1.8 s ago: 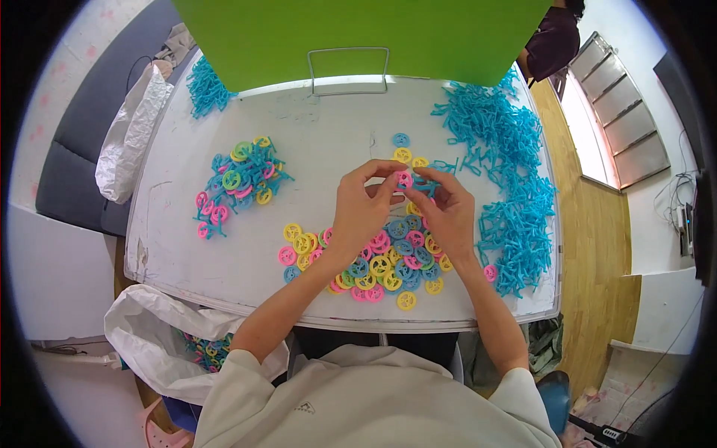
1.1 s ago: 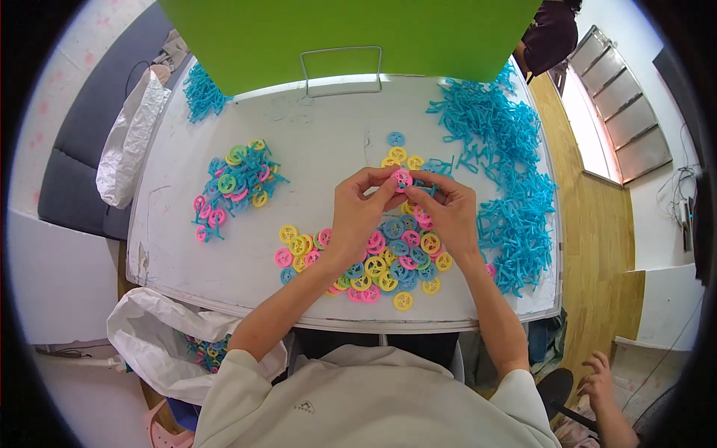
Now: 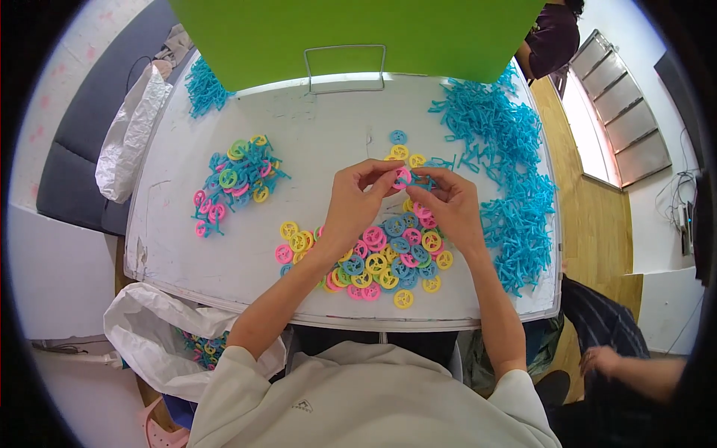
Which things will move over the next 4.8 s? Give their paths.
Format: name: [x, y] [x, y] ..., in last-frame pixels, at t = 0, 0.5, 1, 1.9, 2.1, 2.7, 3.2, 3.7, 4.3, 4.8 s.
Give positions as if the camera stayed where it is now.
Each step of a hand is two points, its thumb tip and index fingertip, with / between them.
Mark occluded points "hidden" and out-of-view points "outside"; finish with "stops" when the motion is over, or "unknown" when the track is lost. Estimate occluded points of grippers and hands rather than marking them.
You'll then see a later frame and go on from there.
pink toy wheel: [402, 177] [404, 175] [308, 125] [229, 149] stops
teal toy bicycle frame with pink wheel: [419, 185] [420, 185] [317, 152] hidden hidden hidden hidden hidden hidden hidden
yellow toy wheel: hidden hidden [391, 163] [388, 171] [394, 171] [397, 169] [391, 173] [397, 176] [393, 184] [401, 174]
teal toy bicycle frame: hidden hidden hidden [450, 176] [432, 179] [415, 186] [406, 189] [418, 186] [417, 192] [418, 181]
left hand: [395, 173]/[403, 165] [393, 176]/[397, 167] [300, 124]/[307, 117] [384, 172]/[385, 164] [389, 171]/[392, 165] [392, 166]/[395, 168] [386, 165]/[391, 171] [391, 168]/[395, 175] [392, 178]/[394, 181] [397, 173]/[403, 162]
right hand: [411, 192]/[413, 173] [411, 194]/[416, 175] [470, 169]/[469, 149] [452, 173]/[453, 166] [438, 186]/[438, 170] [432, 182]/[432, 178] [413, 199]/[414, 181] [420, 190]/[422, 176] [419, 197]/[414, 187] [415, 187]/[414, 167]

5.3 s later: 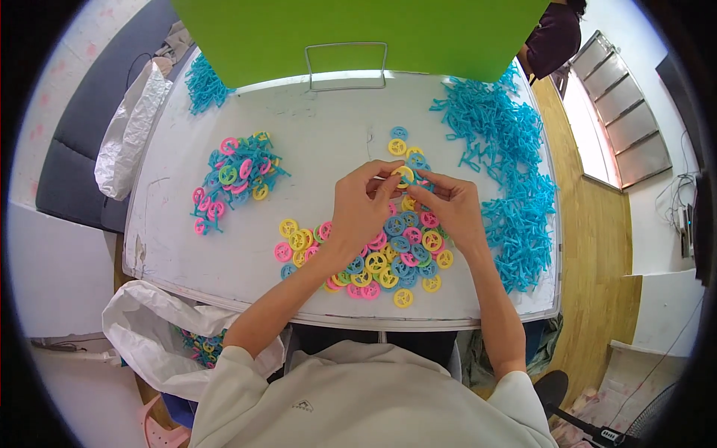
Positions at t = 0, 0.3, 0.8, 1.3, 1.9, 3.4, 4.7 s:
yellow toy wheel: [403, 176] [400, 176] [438, 198] hidden hidden [417, 210] [388, 210]
teal toy bicycle frame: [418, 184] [421, 183] [437, 172] [433, 177] [424, 179] [422, 180] [399, 187]
yellow toy wheel: [397, 147] [397, 147] [397, 147] [399, 154] [396, 172] [402, 180] [392, 173]
left hand: [396, 177]/[401, 166] [393, 171]/[401, 164] [388, 142]/[387, 127] [393, 156]/[389, 143] [395, 168]/[400, 162] [392, 178]/[398, 172] [383, 163]/[389, 158]
right hand: [413, 191]/[414, 173] [414, 194]/[415, 172] [433, 177]/[433, 171] [421, 180]/[420, 170] [416, 186]/[414, 173] [415, 185]/[413, 177] [409, 196]/[405, 181]

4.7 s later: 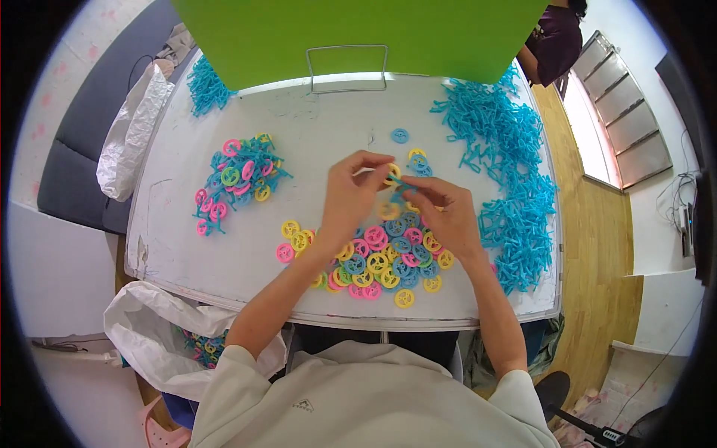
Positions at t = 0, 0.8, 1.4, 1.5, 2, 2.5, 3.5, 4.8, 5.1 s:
yellow toy wheel: [389, 211] [275, 178] stops
teal toy bicycle frame: [399, 188] [293, 162] stops
yellow toy wheel: [392, 174] [283, 154] stops
blue toy wheel: hidden [410, 189] [389, 169] [393, 169] [391, 177] [395, 180] [404, 176] hidden hidden
teal toy bicycle frame: hidden [474, 168] [423, 174] [425, 176] [415, 179] [415, 187] [419, 182] [452, 170] [429, 179]
blue toy wheel: hidden [418, 162] [418, 162] [418, 162] [418, 162] [418, 162] [418, 162] [410, 158] [397, 176]
left hand: [383, 164]/[390, 160] [402, 194]/[408, 180] [388, 166]/[390, 162] [390, 166]/[392, 162] [391, 168]/[394, 168] [392, 176]/[394, 174] [398, 175]/[402, 167] [412, 164]/[410, 153] [399, 174]/[404, 169]
right hand: [409, 196]/[405, 182] [466, 171]/[465, 163] [429, 179]/[422, 167] [424, 184]/[420, 167] [422, 187]/[416, 171] [421, 194]/[414, 186] [415, 189]/[418, 173] [438, 170]/[439, 163] [418, 185]/[420, 180]

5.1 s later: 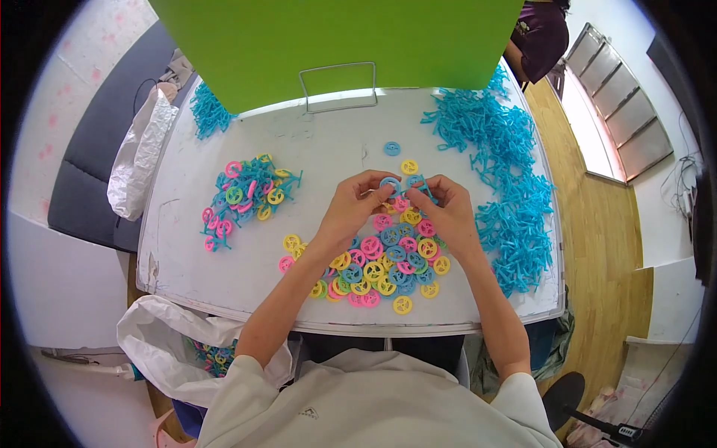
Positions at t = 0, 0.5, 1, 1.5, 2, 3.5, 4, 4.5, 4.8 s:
teal toy bicycle frame: [421, 188] [422, 189] [415, 198] [410, 199] [411, 197] hidden hidden hidden hidden
pink toy wheel: [401, 204] hidden hidden hidden hidden [388, 187] [390, 195] [390, 199] [396, 194]
left hand: [391, 185]/[397, 180] [391, 185]/[397, 189] [391, 197]/[395, 194] [388, 189]/[393, 178] [391, 194]/[396, 182] [386, 185]/[390, 184] [393, 189]/[395, 189] [393, 196]/[392, 194] [395, 193]/[395, 187]
right hand: [411, 195]/[414, 190] [409, 194]/[411, 192] [405, 200]/[405, 197] [407, 195]/[407, 192] [407, 199]/[413, 197] [412, 205]/[409, 194] [404, 207]/[404, 202] [404, 214]/[403, 207] [407, 207]/[407, 196]

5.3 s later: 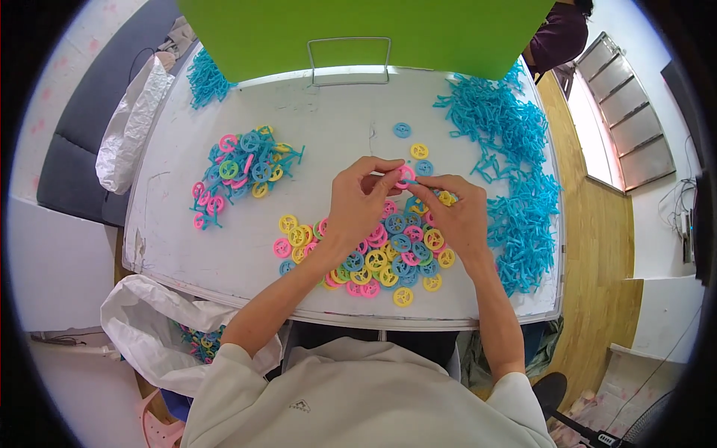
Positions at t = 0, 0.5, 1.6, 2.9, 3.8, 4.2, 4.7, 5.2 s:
pink toy wheel: [404, 176] [405, 180] [396, 178] hidden hidden hidden [338, 180] hidden
teal toy bicycle frame: [418, 184] [422, 186] [414, 178] [413, 191] [421, 182] [418, 185] [347, 159] hidden
pink toy wheel: [387, 210] [387, 210] [387, 210] [387, 183] [399, 177] [399, 178] [335, 138] [247, 127]
left hand: [396, 174]/[401, 165] [399, 175]/[402, 170] [389, 166]/[395, 168] [390, 182]/[388, 183] [392, 170]/[401, 164] [393, 174]/[400, 168] [327, 135]/[334, 131] [324, 144]/[329, 129]
right hand: [415, 191]/[420, 178] [415, 184]/[416, 184] [415, 185]/[409, 171] [413, 196]/[414, 187] [411, 192]/[414, 174] [410, 187]/[411, 177] [459, 169]/[459, 148] [479, 177]/[478, 166]

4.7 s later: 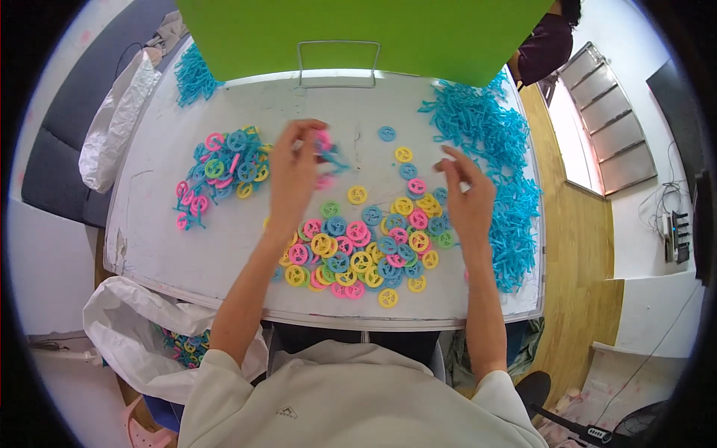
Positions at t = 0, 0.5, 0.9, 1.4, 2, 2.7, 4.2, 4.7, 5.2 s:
pink toy wheel: [322, 139] [233, 126] stops
yellow toy wheel: [357, 195] [357, 195] [366, 186] [384, 175] [387, 182] [389, 175] [387, 180] [386, 185] [378, 180]
teal toy bicycle frame: hidden hidden [467, 186] [430, 183] [410, 179] [412, 175] [407, 189] [402, 200] [389, 189]
left hand: [314, 136]/[321, 132] [311, 145]/[317, 130] [370, 193]/[369, 184] [387, 171]/[385, 175] [393, 177]/[394, 178] [393, 177]/[391, 174] [380, 173]/[386, 167] [381, 181]/[388, 176] [373, 167]/[379, 164]
right hand: [443, 172]/[444, 151] [462, 180]/[461, 170] [456, 187]/[458, 183] [437, 167]/[433, 159] [407, 180]/[409, 165] [411, 180]/[411, 162] [402, 189]/[403, 178] [400, 189]/[398, 185] [400, 191]/[394, 182]

